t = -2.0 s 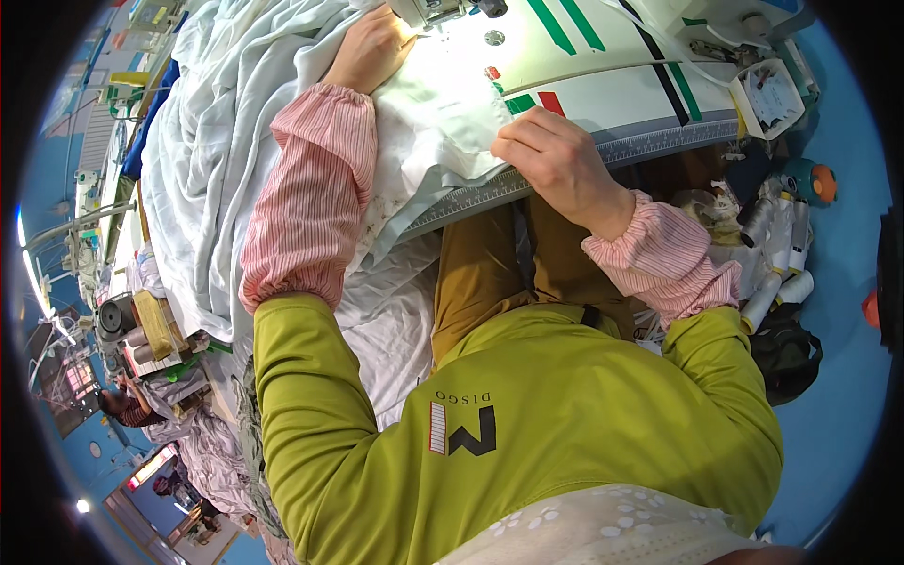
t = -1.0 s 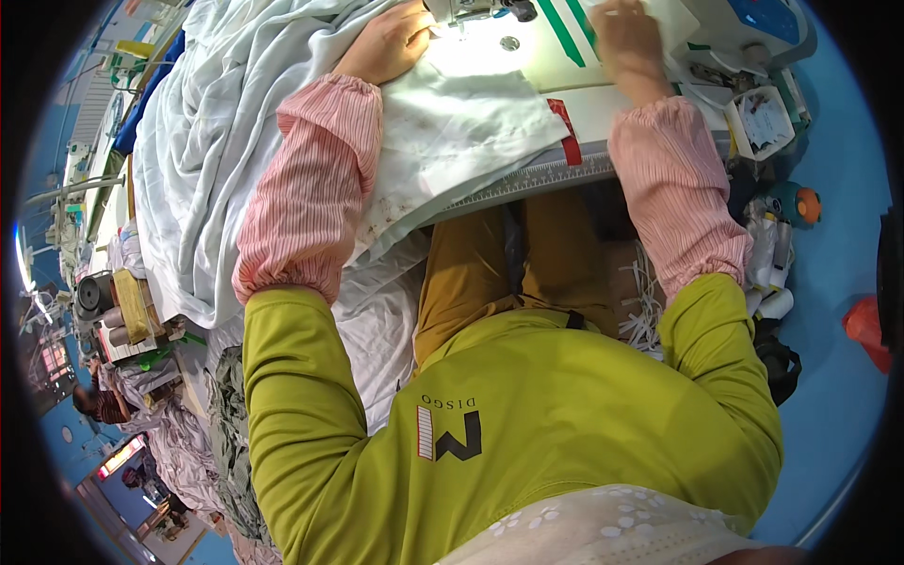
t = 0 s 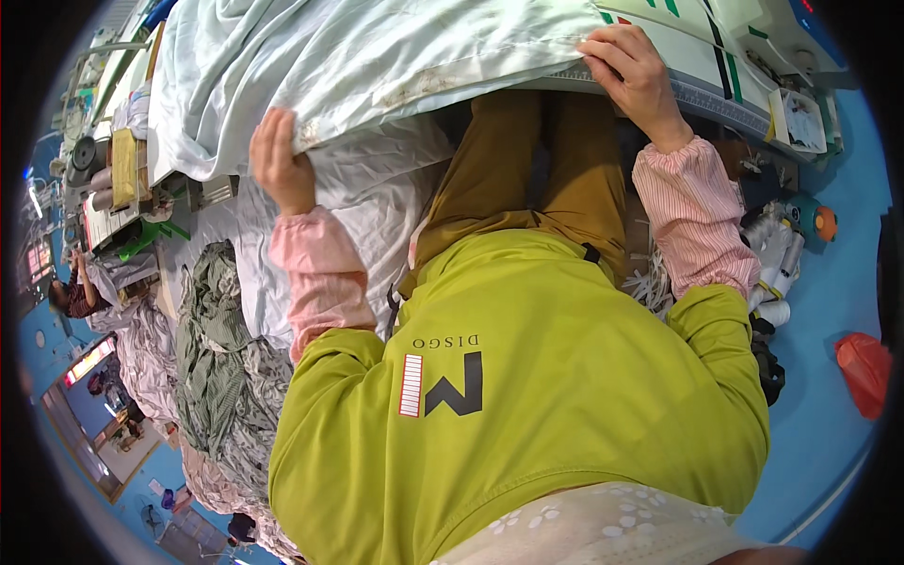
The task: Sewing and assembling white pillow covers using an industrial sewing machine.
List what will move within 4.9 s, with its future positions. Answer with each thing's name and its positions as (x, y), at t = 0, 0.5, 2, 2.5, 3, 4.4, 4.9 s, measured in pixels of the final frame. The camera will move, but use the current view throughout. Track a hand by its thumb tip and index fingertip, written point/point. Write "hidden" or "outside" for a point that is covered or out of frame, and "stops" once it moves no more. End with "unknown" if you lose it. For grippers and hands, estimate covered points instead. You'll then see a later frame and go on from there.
pale white fabric cover: (318, 56) (298, 44) (283, 7) (264, 15) (264, 14) outside outside
left hand: (283, 135)/(290, 109) (213, 153)/(224, 119) (208, 100)/(221, 88) (214, 101)/(227, 96) (208, 105)/(221, 94) (227, 115)/(234, 87) (214, 67)/(227, 39)
right hand: (586, 60)/(583, 45) (496, 74)/(485, 58) (500, 13)/(506, 8) (473, 9)/(478, 2) (520, 3)/(529, 3) (584, 39)/(575, 25) outside

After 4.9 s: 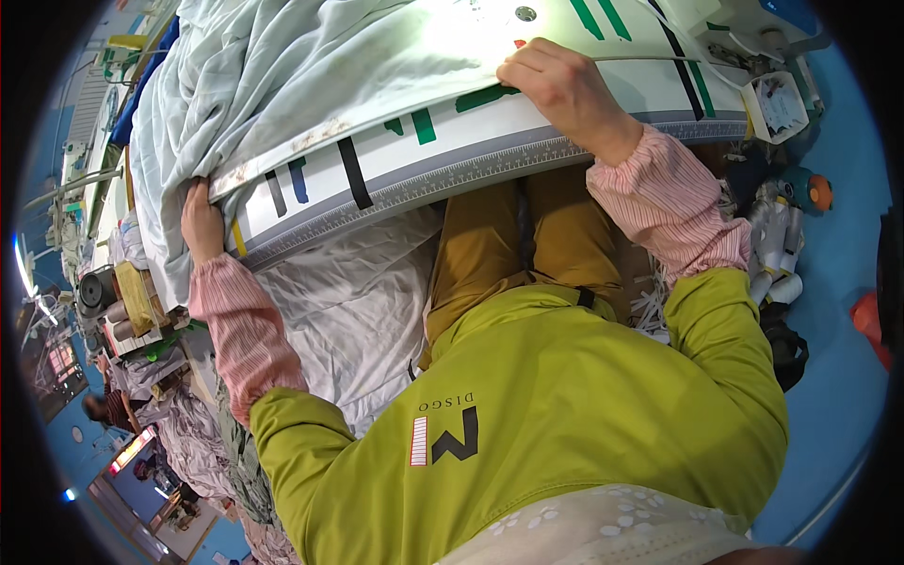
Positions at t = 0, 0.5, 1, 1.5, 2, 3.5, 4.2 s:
pale white fabric cover: (268, 85) (252, 90) (298, 56) (308, 46) (308, 35) (302, 48) (290, 51)
left hand: (201, 203)/(204, 172) (427, 66)/(436, 36) (491, 63)/(492, 48) (475, 48)/(475, 40) (470, 44)/(468, 39) (486, 72)/(493, 62) (486, 72)/(489, 63)
right hand: (521, 81)/(507, 73) (521, 75)/(503, 63) (554, 58)/(543, 40) (539, 35)/(533, 18) (519, 46)/(522, 32) (521, 69)/(517, 44) (516, 40)/(511, 32)

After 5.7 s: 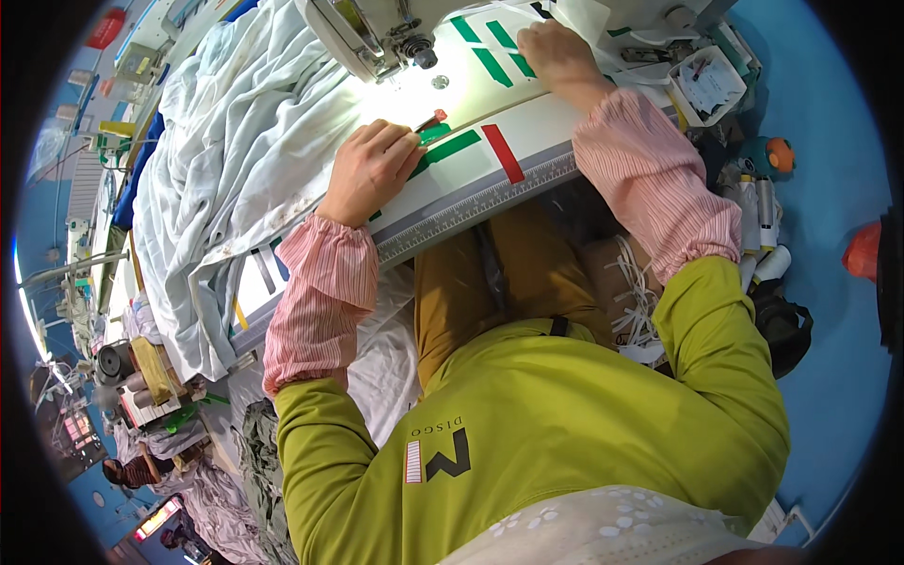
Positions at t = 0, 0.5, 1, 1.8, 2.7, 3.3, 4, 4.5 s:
pale white fabric cover: (247, 148) (226, 171) (230, 167) (227, 178) (245, 161) (242, 155) (228, 167) (226, 168)
left hand: (421, 150)/(422, 138) (328, 151)/(333, 143) (387, 123)/(395, 112) (380, 125)/(383, 117) (377, 123)/(390, 109) (375, 121)/(388, 111) (371, 118)/(382, 107) (379, 130)/(393, 119)
right hand: (530, 49)/(532, 45) (439, 91)/(444, 82) (440, 82)/(447, 70) (453, 73)/(451, 54) (462, 99)/(478, 61) (475, 88)/(496, 55) (439, 67)/(439, 62) (430, 97)/(427, 91)

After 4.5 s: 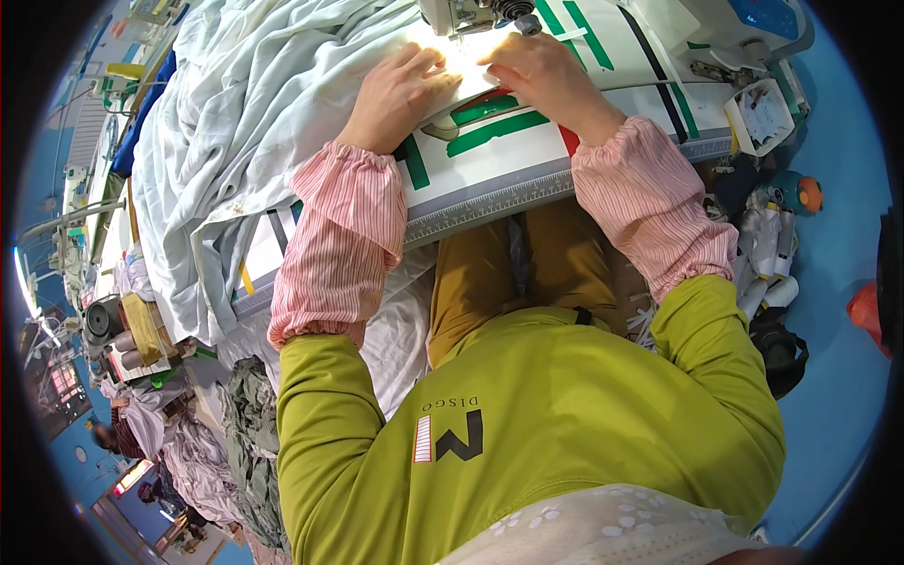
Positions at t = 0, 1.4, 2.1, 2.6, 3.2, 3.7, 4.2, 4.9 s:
pale white fabric cover: (247, 113) (256, 104) (206, 196) (259, 239) (327, 147) (369, 106) (374, 80) (364, 97)
left hand: (435, 90)/(452, 81) (431, 73)/(450, 61) (265, 222)/(264, 205) (382, 303)/(379, 293) (359, 165)/(327, 166) (508, 117)/(492, 110) (514, 85)/(526, 82) (522, 94)/(523, 85)
right hand: (497, 64)/(493, 57) (507, 67)/(503, 58) (408, 171)/(393, 148) (416, 270)/(402, 263) (543, 274)/(539, 272) (565, 277)/(561, 268) stops

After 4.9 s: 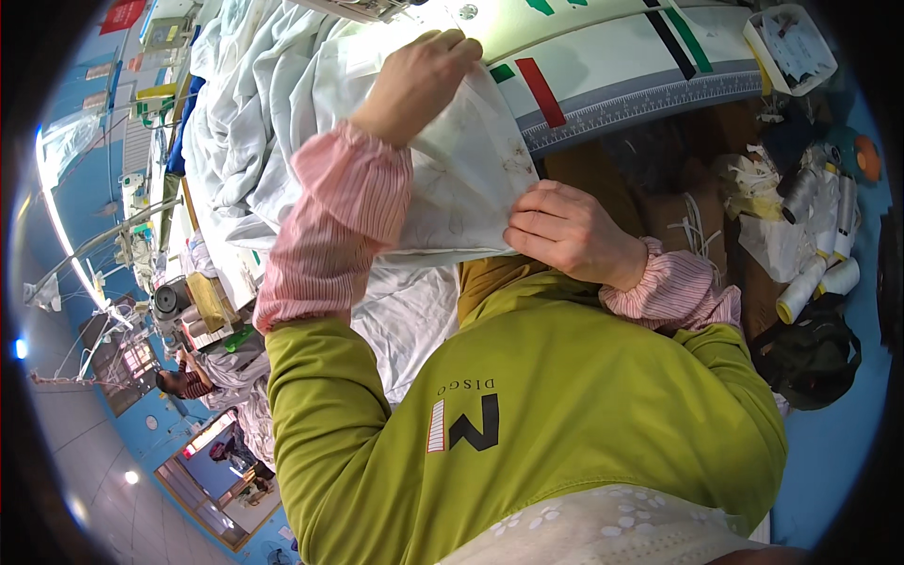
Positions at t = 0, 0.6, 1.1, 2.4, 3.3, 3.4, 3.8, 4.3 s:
pale white fabric cover: (311, 113) (306, 138) (292, 139) (281, 168) (271, 133) (271, 130) (263, 130) (257, 126)
left hand: (471, 68)/(469, 58) (445, 95)/(448, 72) (437, 101)/(443, 75) (476, 180)/(470, 171) (418, 66)/(419, 55) (409, 59)/(413, 47) (398, 58)/(406, 48) (390, 53)/(394, 42)
right hand: (528, 245)/(517, 235) (510, 211)/(497, 205) (494, 177)/(477, 176) (486, 184)/(473, 178) (469, 99)/(456, 91) (463, 86)/(451, 79) (457, 76)/(445, 69) (451, 68)/(439, 61)

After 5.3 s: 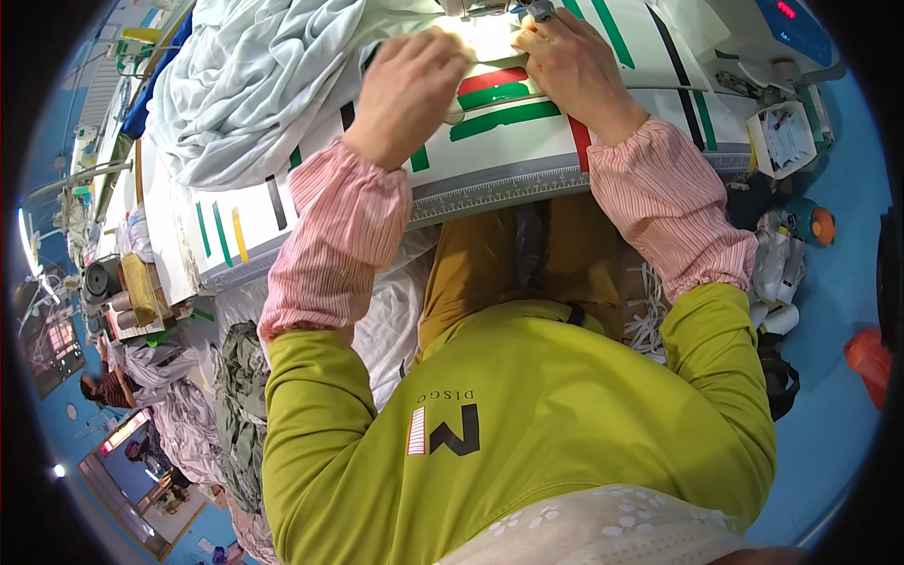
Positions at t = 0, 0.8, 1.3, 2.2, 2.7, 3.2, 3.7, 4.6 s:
pale white fabric cover: (261, 78) (271, 83) (270, 81) (266, 79) (259, 85) (220, 88) (229, 46) hidden
left hand: (439, 74)/(452, 53) (454, 77)/(465, 63) (451, 48)/(462, 36) (454, 58)/(464, 49) (446, 48)/(444, 40) outside (253, 41)/(223, 49) (372, 342)/(369, 339)
right hand: (537, 52)/(520, 39) (513, 63)/(496, 52) (512, 55)/(498, 32) (519, 13)/(517, 3) (520, 35)/(528, 18) outside (566, 34)/(539, 20) (505, 139)/(496, 118)

